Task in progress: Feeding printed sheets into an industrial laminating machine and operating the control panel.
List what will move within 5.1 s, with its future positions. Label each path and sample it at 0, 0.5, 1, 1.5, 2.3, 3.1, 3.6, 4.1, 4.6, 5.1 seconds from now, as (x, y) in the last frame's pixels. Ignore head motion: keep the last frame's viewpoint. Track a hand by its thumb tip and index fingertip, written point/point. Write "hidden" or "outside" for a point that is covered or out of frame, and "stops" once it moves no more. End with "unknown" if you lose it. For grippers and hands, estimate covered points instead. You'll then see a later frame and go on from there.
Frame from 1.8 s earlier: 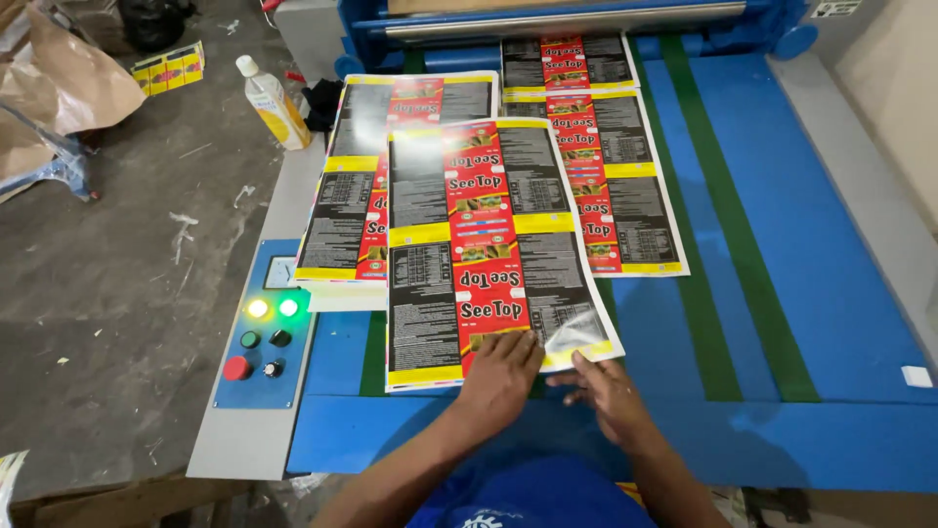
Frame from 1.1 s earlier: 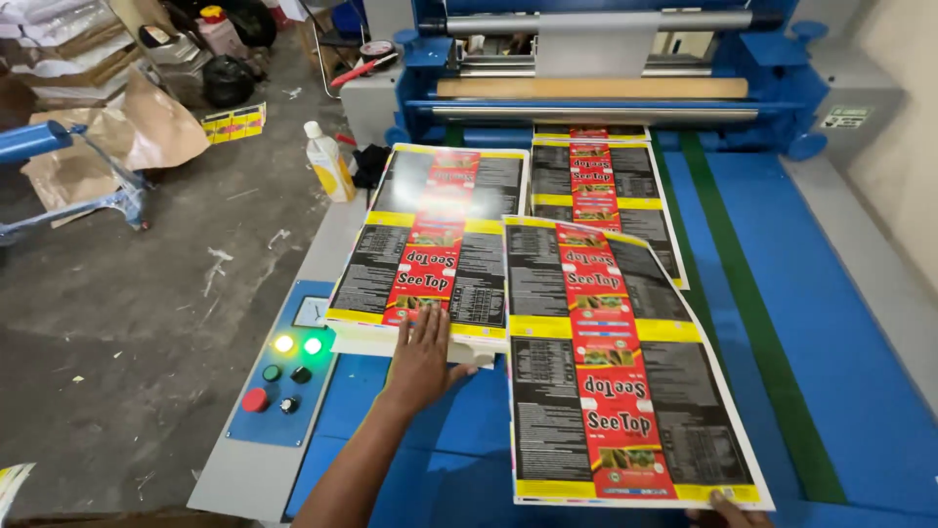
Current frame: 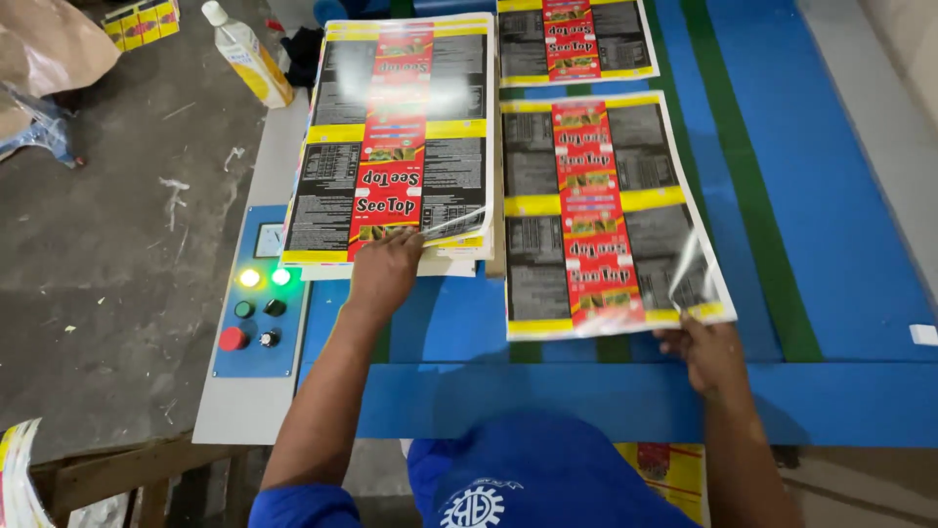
printed SeeTop sheet: (598, 208) (571, 27) (571, 27) (571, 27) (571, 27) (571, 27) hidden hidden hidden hidden
printed SeeTop sheet: (394, 138) (398, 155) (508, 224) (620, 249) (596, 214) (558, 34) stops
printed SeeTop sheet: hidden hidden (368, 125) (368, 125) (382, 126) (479, 223) (597, 234) (623, 270) (607, 256) (595, 173)
printed SeeTop sheet: hidden hidden hidden hidden hidden (334, 152) (334, 152) (354, 136) (381, 122) (399, 131)
left hand: (416, 248)/(418, 236) (415, 263)/(418, 247) (546, 347)/(542, 309) (435, 252)/(417, 220) (412, 243)/(413, 242) (548, 349)/(554, 329) (455, 256)/(447, 227) (434, 242)/(424, 228) (422, 238)/(423, 237) (423, 244)/(427, 241)
right hand: (685, 316)/(679, 308) (664, 326)/(658, 313) (630, 332)/(627, 317) (719, 381)/(718, 372) (683, 318)/(682, 313) (595, 337)/(585, 325) (705, 365)/(698, 357) (728, 390)/(728, 367) (706, 378)/(696, 379) (675, 266)/(667, 263)

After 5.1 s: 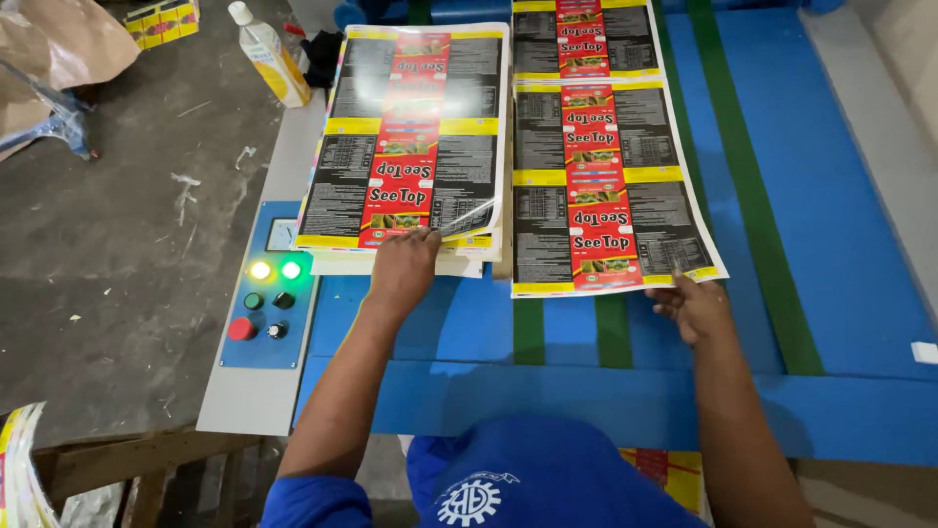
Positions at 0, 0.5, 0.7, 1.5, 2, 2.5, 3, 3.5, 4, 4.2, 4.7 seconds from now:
printed SeeTop sheet: (598, 180) (551, 42) (551, 42) (551, 42) (551, 42) (551, 42) (551, 42) hidden hidden hidden hidden
printed SeeTop sheet: (409, 132) (459, 217) (485, 234) (606, 267) (603, 232) (572, 57) stops
printed SeeTop sheet: hidden (348, 141) (348, 141) (348, 141) (401, 135) (427, 188) (480, 229) (609, 246) (613, 273) (611, 267) (595, 200)
left hand: (427, 248)/(431, 245) (535, 340)/(539, 320) (563, 370)/(564, 342) (431, 252)/(420, 226) (419, 248)/(424, 244) (500, 307)/(503, 287) (561, 367)/(557, 330) (450, 261)/(429, 222) (443, 258)/(432, 224) (436, 253)/(431, 230) (428, 251)/(432, 241)
right hand: (677, 276)/(669, 273) (604, 345)/(597, 328) (609, 338)/(600, 330) (726, 397)/(724, 388) (709, 337)/(700, 331) (645, 358)/(639, 340) (622, 335)/(608, 330) (730, 390)/(724, 387) (726, 413)/(725, 393) (721, 408)/(716, 398) (694, 305)/(682, 302)

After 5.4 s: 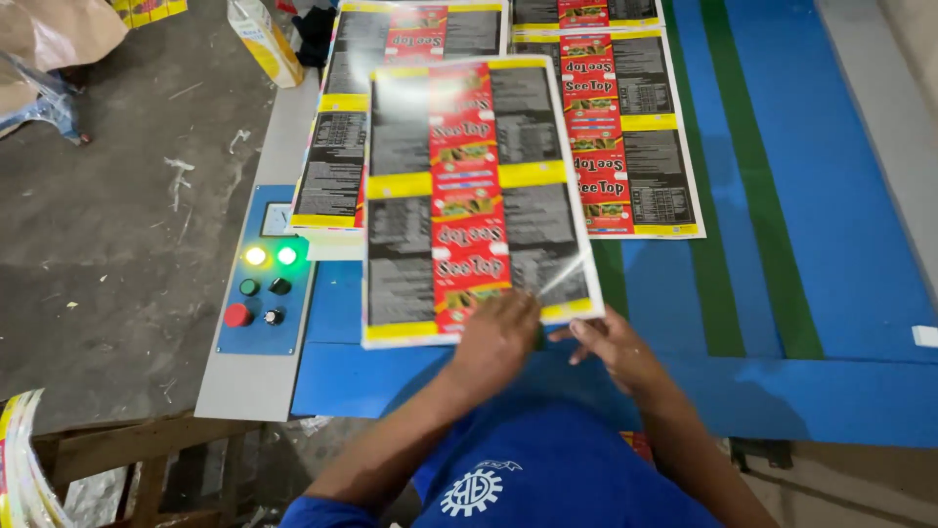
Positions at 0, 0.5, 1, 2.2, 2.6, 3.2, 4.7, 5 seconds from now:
printed SeeTop sheet: (469, 195) (588, 222) (615, 251) outside stops
printed SeeTop sheet: (344, 110) (344, 110) (390, 96) (439, 176) (502, 197) (626, 239) (590, 44) (590, 44)
printed SeeTop sheet: hidden hidden hidden (328, 108) (328, 108) (328, 108) (466, 190) (499, 208)
left hand: (531, 330)/(532, 301) (458, 253)/(441, 212) (409, 206)/(407, 201) (513, 310)/(520, 288) (569, 335)/(566, 308) (445, 235)/(433, 205) (550, 333)/(549, 316) (557, 329)/(556, 302)
right hand: (580, 324)/(569, 303) (702, 358)/(702, 352) (722, 384)/(721, 377) (637, 334)/(629, 318) (632, 316)/(621, 311) (736, 376)/(733, 359) (608, 342)/(598, 321) (630, 329)/(617, 321)

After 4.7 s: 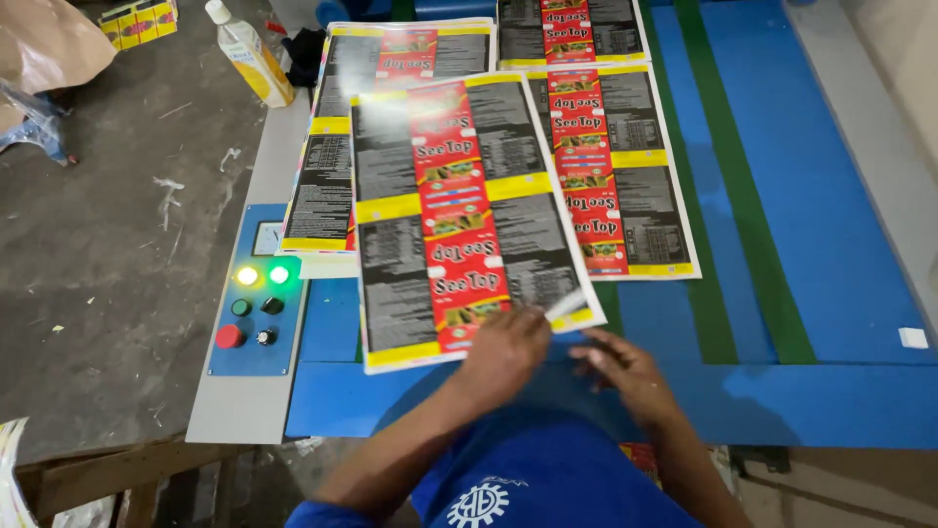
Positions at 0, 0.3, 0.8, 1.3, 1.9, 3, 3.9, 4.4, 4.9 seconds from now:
printed SeeTop sheet: (457, 210) (489, 227) (599, 241) (611, 261) (591, 207) (579, 58) stops
printed SeeTop sheet: (334, 135) (334, 135) (334, 135) (396, 129) (409, 167) (569, 231) (604, 247) (590, 196) (577, 67)
printed SeeTop sheet: hidden hidden hidden (444, 227) (444, 227) (444, 227) (407, 149) (412, 160) (484, 216)
left hand: (542, 346)/(541, 329) (549, 341)/(548, 315) (446, 275)/(417, 231) (408, 231)/(405, 231) (441, 268)/(436, 272) (436, 255)/(427, 230) (437, 261)/(432, 265) (445, 273)/(444, 262) (552, 349)/(556, 324)
right hand: (600, 353)/(589, 333) (621, 340)/(608, 333) (717, 378)/(714, 365) (721, 393)/(715, 382) (686, 313)/(678, 309) (687, 358)/(683, 348) (703, 383)/(698, 373) (676, 316)/(669, 306) (596, 348)/(584, 338)

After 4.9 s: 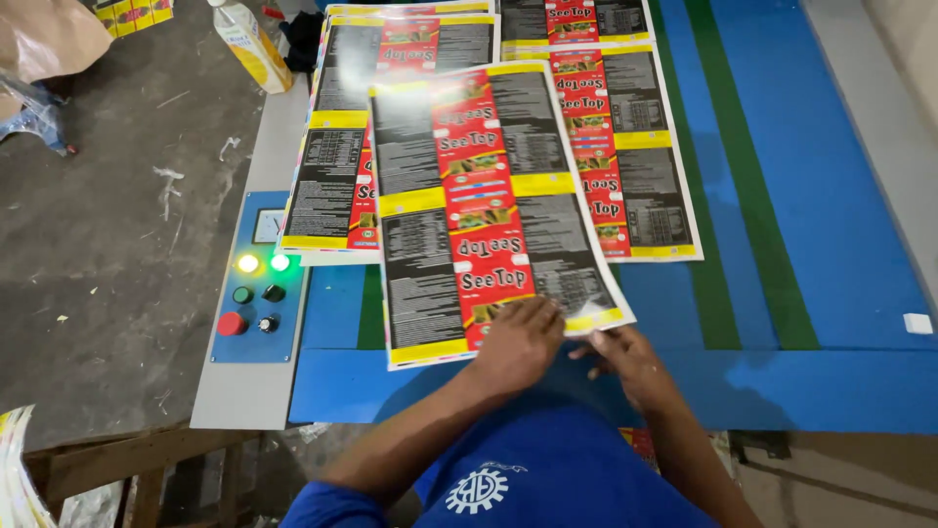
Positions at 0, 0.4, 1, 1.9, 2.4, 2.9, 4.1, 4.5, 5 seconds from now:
printed SeeTop sheet: (481, 205) (557, 216) (608, 236) (590, 186) (566, 5) stops
printed SeeTop sheet: (344, 129) (344, 129) (394, 118) (401, 135) (457, 200) (541, 233) (598, 210) (571, 18) (571, 18)
printed SeeTop sheet: hidden hidden hidden hidden (354, 148) (354, 148) (394, 128) (387, 129) (458, 221)
left hand: (551, 339)/(556, 314) (465, 260)/(464, 236) (440, 259)/(421, 223) (424, 251)/(424, 244) (534, 330)/(533, 310) (465, 280)/(455, 252) (420, 260)/(417, 249) (395, 248)/(394, 231) (553, 348)/(555, 317)
right hand: (597, 337)/(585, 327) (679, 343)/(674, 335) (721, 369)/(715, 357) (680, 295)/(670, 292) (596, 345)/(587, 326) (674, 337)/(670, 328) (693, 334)/(685, 332) (693, 330)/(701, 312) (587, 323)/(575, 319)

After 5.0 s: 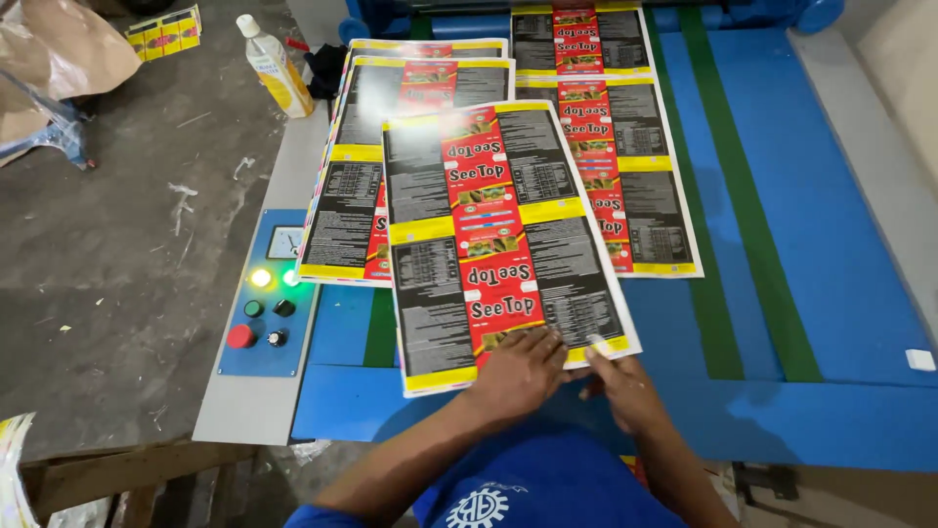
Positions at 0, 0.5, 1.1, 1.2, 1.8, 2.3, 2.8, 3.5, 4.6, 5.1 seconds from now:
printed SeeTop sheet: (491, 235) (596, 251) (623, 258) (621, 251) (616, 231) (588, 70) stops
printed SeeTop sheet: (361, 161) (361, 161) (409, 160) (405, 159) (412, 167) (422, 170) (493, 238) (570, 248) (591, 200) (610, 162)
printed SeeTop sheet: hidden hidden hidden hidden hidden (478, 269) (478, 269) (478, 269) (412, 169) (468, 214)
left hand: (556, 372)/(559, 342) (453, 303)/(433, 260) (426, 274)/(415, 268) (426, 283)/(418, 270) (428, 290)/(426, 272) (426, 273)/(430, 251) (538, 368)/(541, 339) (495, 307)/(519, 291) (415, 277)/(418, 269) (519, 352)/(527, 330)
right hand: (590, 351)/(578, 346) (693, 388)/(687, 385) (712, 408)/(705, 400) (710, 406)/(705, 399) (676, 342)/(669, 337) (650, 375)/(643, 358) (596, 352)/(583, 348) (660, 382)/(652, 384) (688, 302)/(681, 299) (588, 357)/(578, 338)

